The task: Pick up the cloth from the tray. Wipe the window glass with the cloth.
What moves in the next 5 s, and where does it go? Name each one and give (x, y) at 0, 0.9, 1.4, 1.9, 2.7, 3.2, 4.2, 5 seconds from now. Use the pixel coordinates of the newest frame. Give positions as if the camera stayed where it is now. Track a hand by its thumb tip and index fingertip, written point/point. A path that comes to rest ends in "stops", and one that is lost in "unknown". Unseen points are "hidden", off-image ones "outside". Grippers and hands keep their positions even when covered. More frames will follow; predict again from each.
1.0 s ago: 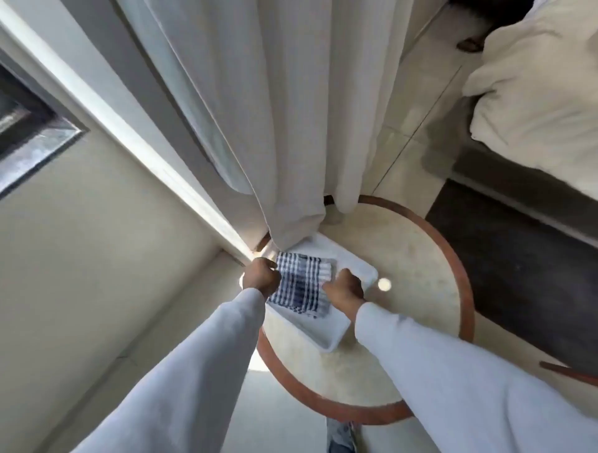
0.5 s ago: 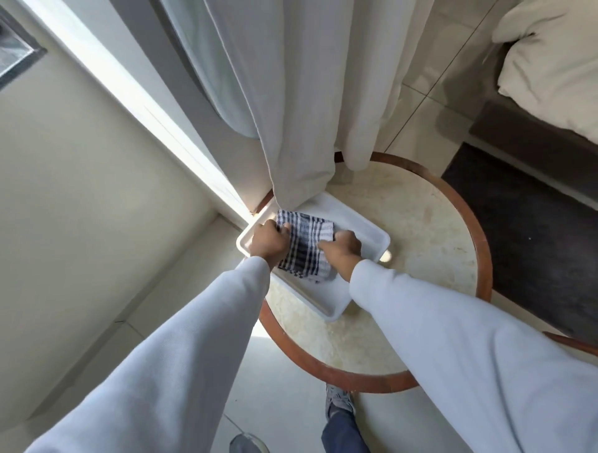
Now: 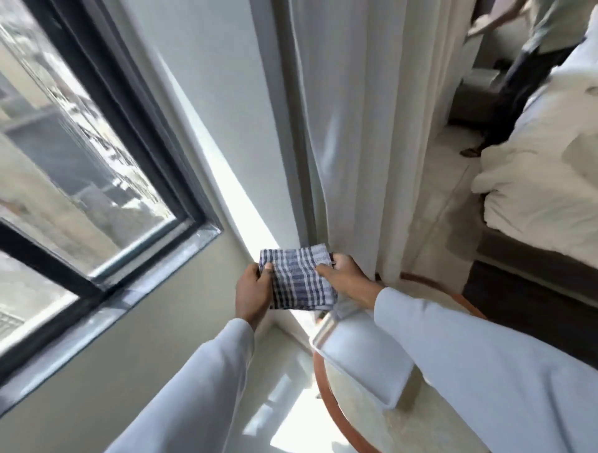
blue and white checkered cloth: (298, 277) outside outside outside outside outside outside outside
right hand: (316, 267)/(316, 266) outside outside outside unknown

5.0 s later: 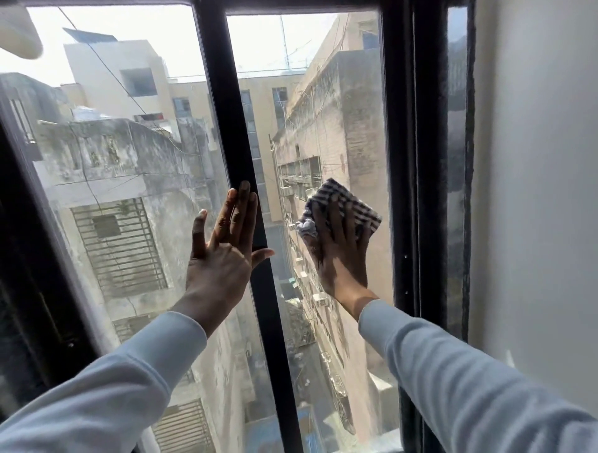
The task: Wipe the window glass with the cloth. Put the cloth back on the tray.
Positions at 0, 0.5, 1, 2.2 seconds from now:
blue and white checkered cloth: (340, 211) (338, 244) (411, 381) outside
left hand: (270, 248)/(250, 194) (274, 237)/(252, 194) (365, 338)/(358, 341) outside
right hand: (315, 241)/(325, 218) (355, 206)/(332, 215) (474, 336)/(430, 332) outside

